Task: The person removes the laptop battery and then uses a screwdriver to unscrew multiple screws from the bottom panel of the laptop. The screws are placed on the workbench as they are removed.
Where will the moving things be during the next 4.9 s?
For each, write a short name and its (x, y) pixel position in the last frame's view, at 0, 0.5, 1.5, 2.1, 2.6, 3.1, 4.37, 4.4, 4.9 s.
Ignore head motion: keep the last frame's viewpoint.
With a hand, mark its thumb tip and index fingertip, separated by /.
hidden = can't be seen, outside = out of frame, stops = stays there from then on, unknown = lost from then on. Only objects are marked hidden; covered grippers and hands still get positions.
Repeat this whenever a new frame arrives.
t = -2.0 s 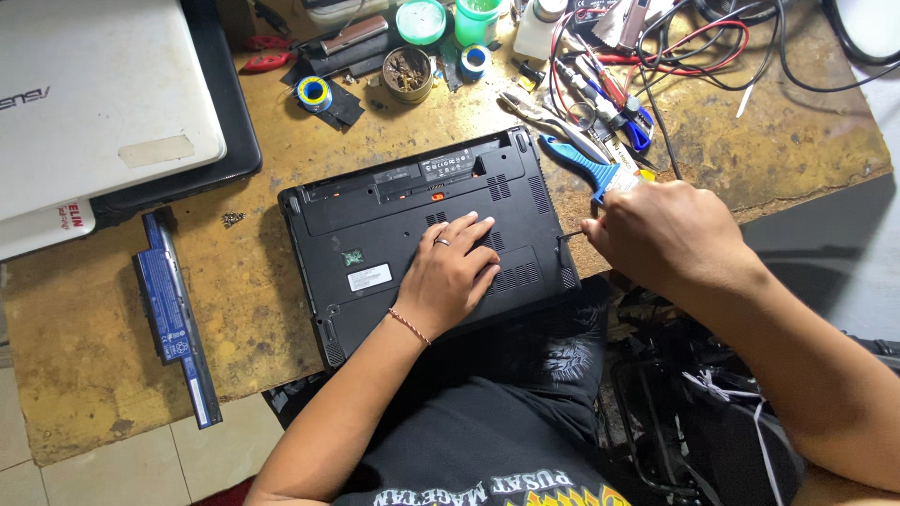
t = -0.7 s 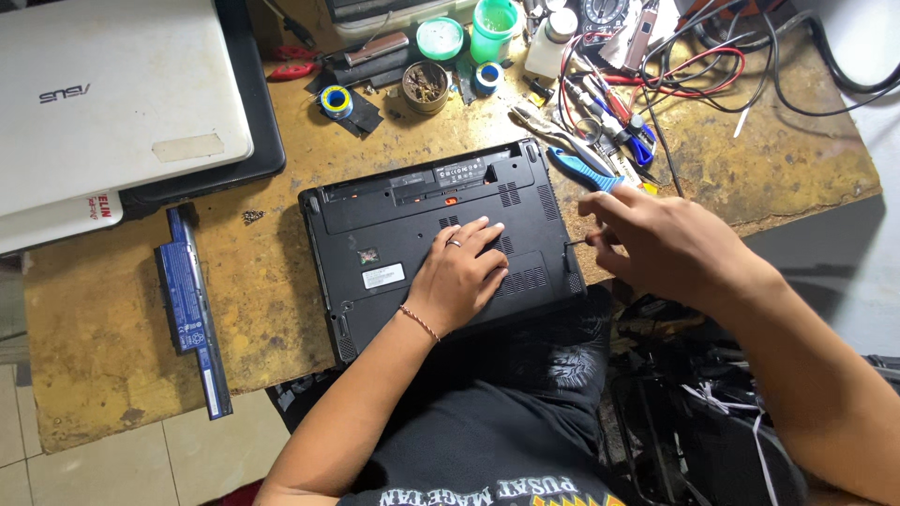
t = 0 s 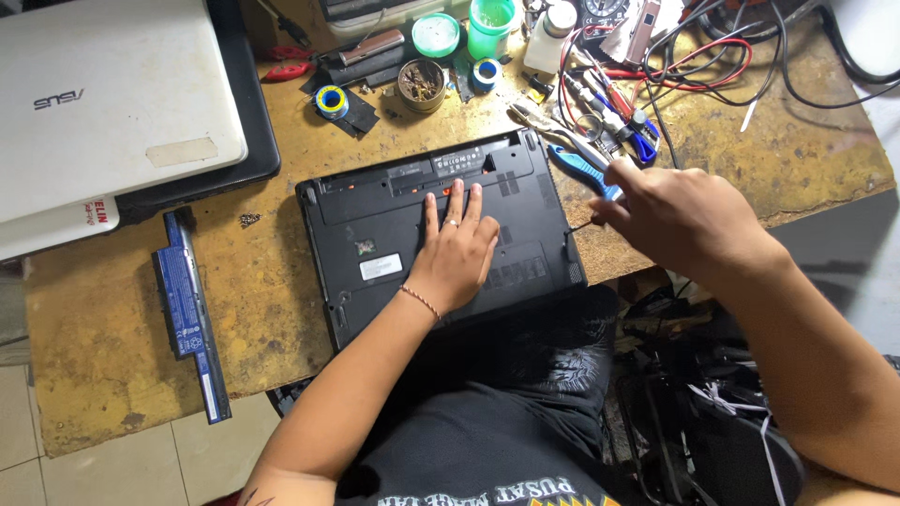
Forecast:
orange and black screwdriver: (598, 219) (596, 197) (605, 208) (519, 217) (509, 254) (604, 242) (645, 267) (644, 268) (630, 277)
left hand: (494, 240)/(488, 235) (495, 231)/(489, 230) (509, 250)/(512, 244) (360, 246)/(366, 247) (236, 229)/(243, 238) (235, 248)/(229, 235) (493, 267)/(490, 247) (509, 277)/(506, 250) (552, 316)/(556, 315)
right hand: (597, 214)/(623, 189) (587, 194)/(597, 157) (604, 218)/(629, 191) (529, 215)/(550, 202) (519, 252)/(538, 237) (621, 242)/(638, 234) (644, 268)/(670, 263) (644, 268)/(670, 263) (633, 282)/(648, 281)

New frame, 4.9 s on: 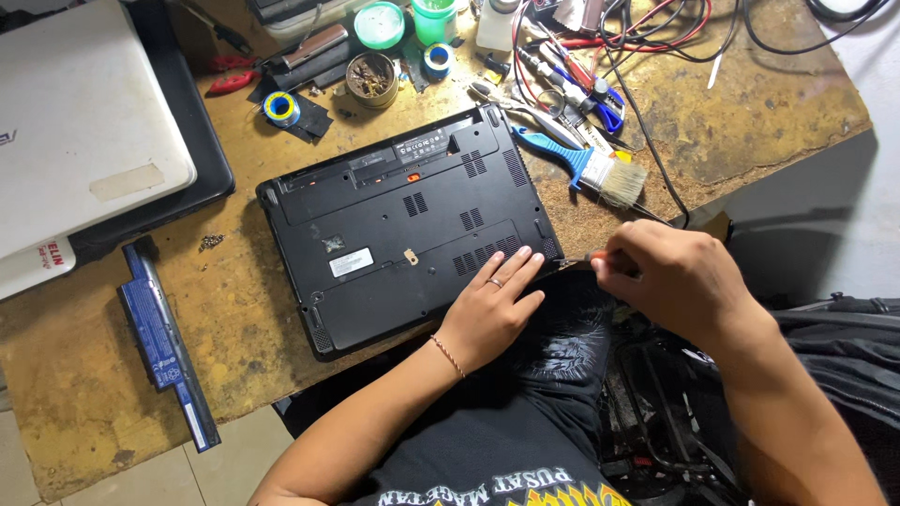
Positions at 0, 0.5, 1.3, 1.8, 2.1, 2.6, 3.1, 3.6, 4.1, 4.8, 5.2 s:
orange and black screwdriver: (600, 257) (575, 261) (578, 261) (579, 258) (582, 255) (577, 257) (577, 257) (585, 253) (549, 257) (446, 306) (428, 312)
left hand: (530, 303)/(535, 301) (512, 286)/(526, 249) (491, 304)/(485, 239) (497, 299)/(484, 241) (497, 298)/(484, 242) (497, 299)/(483, 242) (497, 298)/(483, 241) (498, 303)/(483, 242) (479, 287)/(475, 276) (232, 260)/(229, 258) (221, 257)/(221, 250)
right hand: (604, 262)/(618, 260) (593, 258)/(610, 261) (580, 261)/(592, 210) (586, 255)/(599, 223) (589, 247)/(589, 220) (587, 255)/(590, 231) (589, 251)/(594, 234) (590, 264)/(606, 247) (563, 265)/(571, 243) (450, 313)/(451, 297) (433, 328)/(454, 311)

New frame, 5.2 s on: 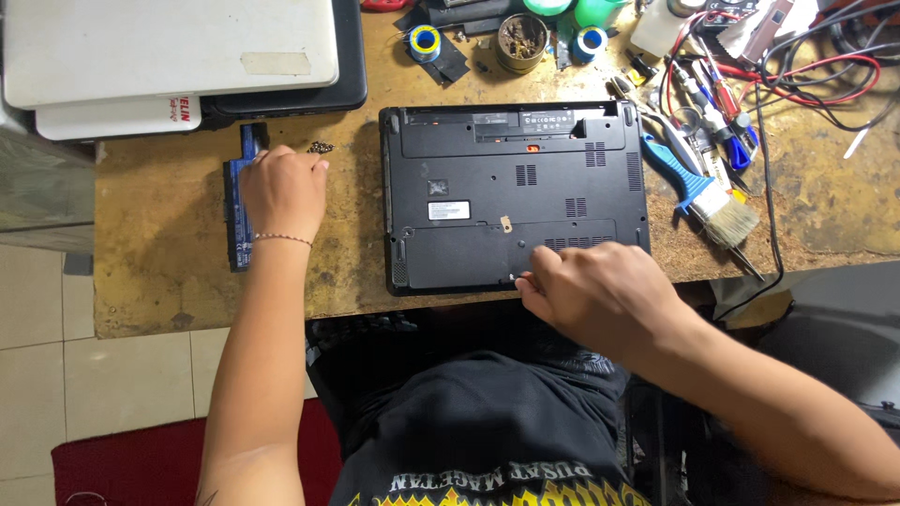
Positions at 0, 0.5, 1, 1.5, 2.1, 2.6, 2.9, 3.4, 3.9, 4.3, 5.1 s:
orange and black screwdriver: (526, 277) (504, 287) (504, 286) hidden hidden hidden hidden hidden hidden (513, 286) (561, 212)
small screw: hidden hidden hidden hidden hidden hidden hidden hidden hidden (507, 289) (311, 157)
left hand: (318, 166)/(319, 161) (321, 160)/(319, 154) (320, 176)/(320, 171) (423, 218)/(422, 203) (355, 230)/(366, 210) (352, 239)/(368, 223) (397, 246)/(396, 230) (490, 289)/(486, 258) (488, 291)/(489, 257) (487, 291)/(485, 260) (314, 159)/(311, 161)
right hand: (526, 293)/(552, 285) (507, 290)/(522, 276) (516, 298)/(529, 285) (503, 283)/(482, 269) (527, 308)/(507, 279) (523, 310)/(503, 279) (530, 305)/(505, 274) (520, 305)/(500, 278) (529, 303)/(508, 276) (527, 296)/(534, 279) (573, 223)/(586, 206)

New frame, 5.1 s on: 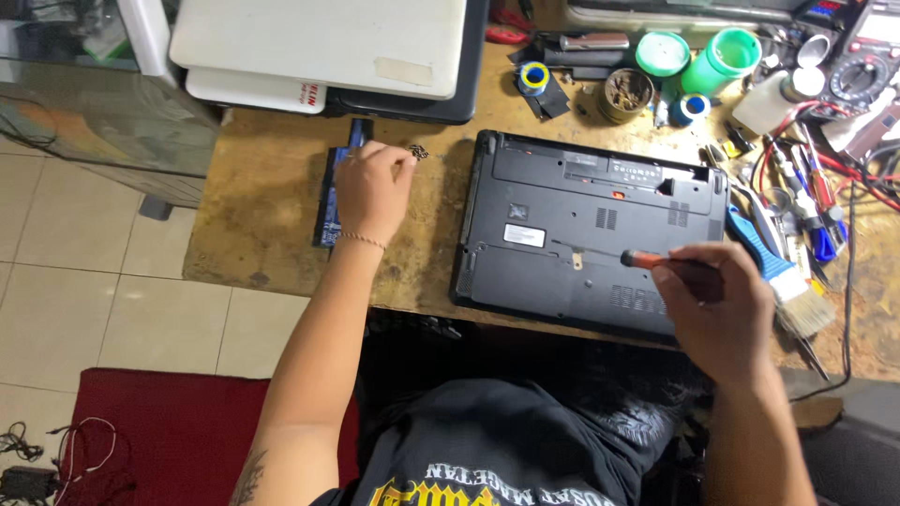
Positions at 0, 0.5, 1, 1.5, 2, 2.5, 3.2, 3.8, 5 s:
orange and black screwdriver: (644, 260) (630, 284) (513, 292) (452, 295) hidden hidden hidden hidden (508, 280)
left hand: (417, 160)/(412, 161) (409, 163)/(410, 155) (443, 281)/(447, 269) (449, 295)/(452, 284) (428, 294)/(451, 277) (433, 284)/(440, 281) (450, 296)/(442, 279) (447, 303)/(444, 287) (464, 299)/(461, 293)
right hand: (655, 273)/(672, 259) (637, 289)/(650, 275) (508, 297)/(525, 278) (458, 296)/(467, 294) (472, 306)/(457, 298) (457, 299)/(444, 279) (450, 304)/(450, 272) (458, 300)/(446, 279) (516, 294)/(518, 273)

